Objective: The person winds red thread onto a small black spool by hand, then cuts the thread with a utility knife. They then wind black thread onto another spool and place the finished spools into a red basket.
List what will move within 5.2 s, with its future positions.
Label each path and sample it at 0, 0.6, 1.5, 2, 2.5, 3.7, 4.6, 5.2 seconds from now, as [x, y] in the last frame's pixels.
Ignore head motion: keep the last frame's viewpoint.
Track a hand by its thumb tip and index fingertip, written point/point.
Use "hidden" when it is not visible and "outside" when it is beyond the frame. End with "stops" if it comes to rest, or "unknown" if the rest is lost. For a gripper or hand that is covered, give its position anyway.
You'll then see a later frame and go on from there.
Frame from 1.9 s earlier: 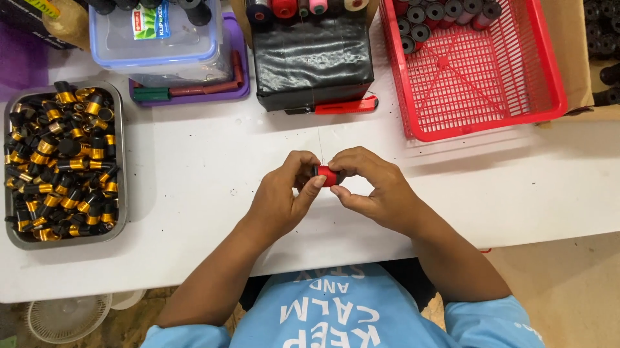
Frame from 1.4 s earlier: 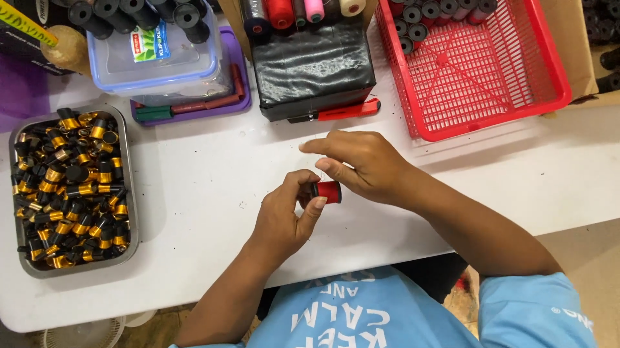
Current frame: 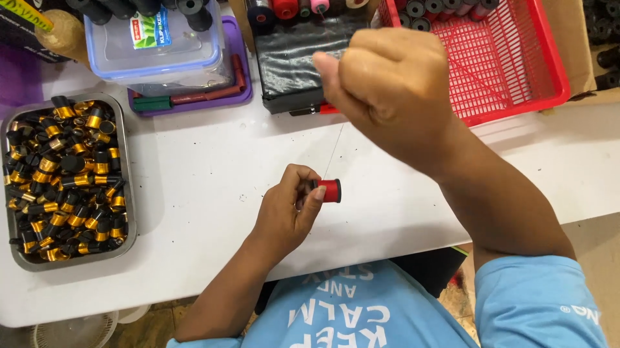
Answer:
small black spool wound with red thread: [328, 190] [346, 225] [330, 200] [327, 222] [352, 163] [343, 179] [350, 172] [311, 220]
left hand: [321, 190]/[317, 186] [343, 224]/[336, 217] [326, 203]/[318, 194] [293, 203]/[325, 177] [317, 167]/[321, 170] [316, 165]/[316, 172] [320, 163]/[319, 162] [302, 205]/[308, 200]
right hand: [321, 54]/[379, 97] [431, 106]/[440, 26] [341, 215]/[336, 190] [336, 232]/[328, 207] [367, 162]/[343, 151] [349, 165]/[331, 170] [360, 159]/[339, 164] [312, 234]/[317, 210]

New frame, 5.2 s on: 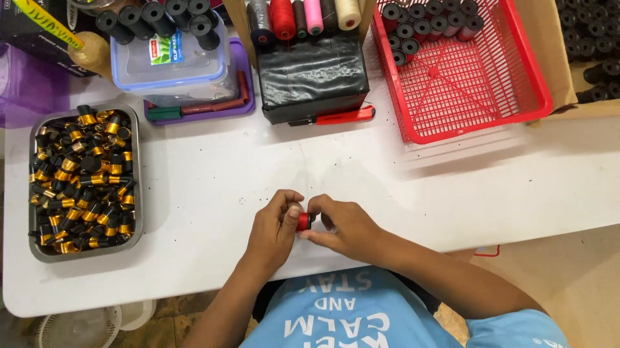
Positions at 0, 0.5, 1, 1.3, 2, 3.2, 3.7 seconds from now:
small black spool wound with red thread: [304, 221] [303, 245] [307, 245] [300, 229] [313, 210] [289, 253] [307, 185]
red-handled utility knife: [338, 118] [338, 118] [330, 137] [337, 162] [349, 169] [418, 158] [343, 158]
left hand: [295, 205]/[302, 203] [304, 230]/[313, 238] [304, 233]/[315, 237] [290, 216]/[306, 218] [318, 205]/[300, 167] [304, 234]/[297, 195] [318, 169]/[322, 146]
right hand: [305, 235]/[311, 212] [338, 140]/[337, 130] [335, 141]/[337, 133] [348, 170]/[343, 161] [356, 172]/[350, 162] [419, 173]/[418, 150] [354, 168]/[347, 156]

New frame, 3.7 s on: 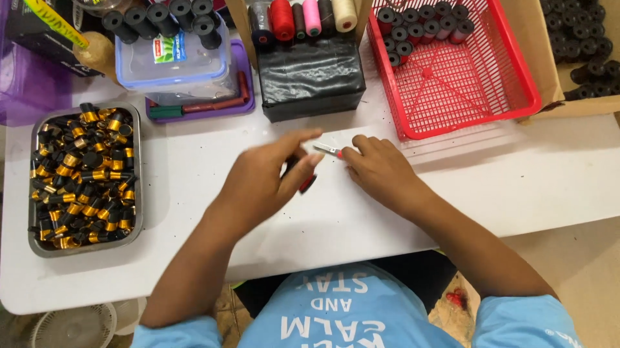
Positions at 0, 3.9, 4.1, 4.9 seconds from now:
small black spool wound with red thread: [306, 181] [421, 43] [421, 43] hidden
red-handled utility knife: [341, 154] [360, 161] stops
right hand: [351, 164]/[345, 153] outside [506, 3]/[494, 0] [409, 46]/[397, 35]

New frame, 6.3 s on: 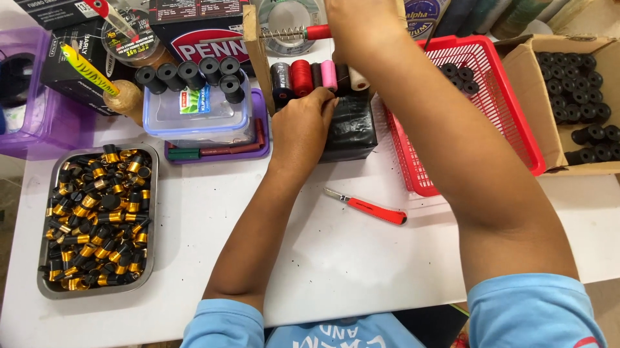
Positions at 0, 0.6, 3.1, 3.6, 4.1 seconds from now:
left hand: [335, 101]/[330, 101] [325, 105]/[322, 109] [330, 124]/[326, 128] [335, 137]/[332, 142] [238, 101]/[227, 86]
right hand: [345, 51]/[336, 13] [363, 62]/outside unknown

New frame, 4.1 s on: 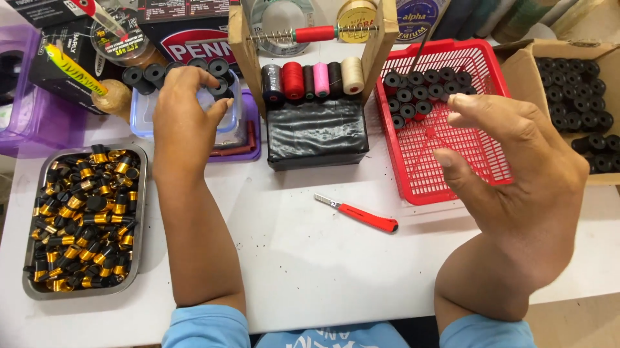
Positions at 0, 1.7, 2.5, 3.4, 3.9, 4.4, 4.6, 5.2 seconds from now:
small black spool: [220, 89] [258, 210] [369, 179] [373, 190] [378, 197] [368, 158] [365, 153] [372, 171]
left hand: [225, 102]/[214, 87] [248, 249]/[241, 180] [365, 190]/[373, 168] [360, 185]/[372, 181] [363, 183]/[374, 186] [347, 153]/[364, 142] [348, 149]/[359, 137] [351, 157]/[372, 157]
right hand: [437, 144]/[463, 104] [580, 240]/[537, 243] [392, 174]/[380, 174] [390, 189]/[376, 184] [393, 201]/[378, 190] [431, 159]/[368, 137] [407, 149]/[363, 129] [364, 177]/[367, 152]

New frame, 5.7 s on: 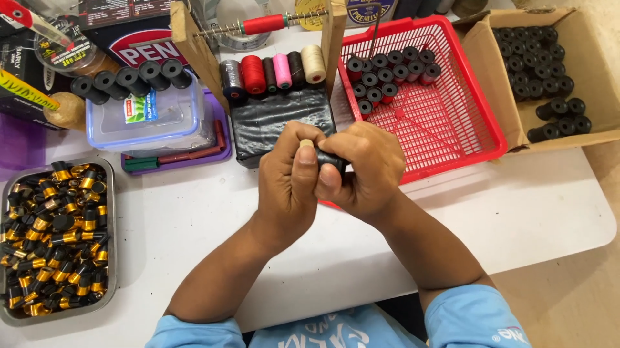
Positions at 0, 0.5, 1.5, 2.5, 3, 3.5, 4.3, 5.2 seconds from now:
small black spool: [327, 160] [417, 84] [362, 74] [292, 118] [293, 118] [297, 117] [300, 116] [295, 147]
left hand: [302, 149]/[325, 152] [260, 95]/[263, 92] [296, 86]/[295, 93] [284, 102]/[290, 104] [283, 102]/[288, 105] [288, 104]/[292, 106] [291, 106]/[296, 108] [269, 82]/[275, 72]
right hand: [319, 171]/[320, 147] [422, 103]/[440, 72] [364, 91]/[363, 60] [305, 118]/[287, 104] [301, 127]/[291, 106] [299, 126]/[295, 106] [300, 129]/[296, 108] [302, 163]/[297, 135]

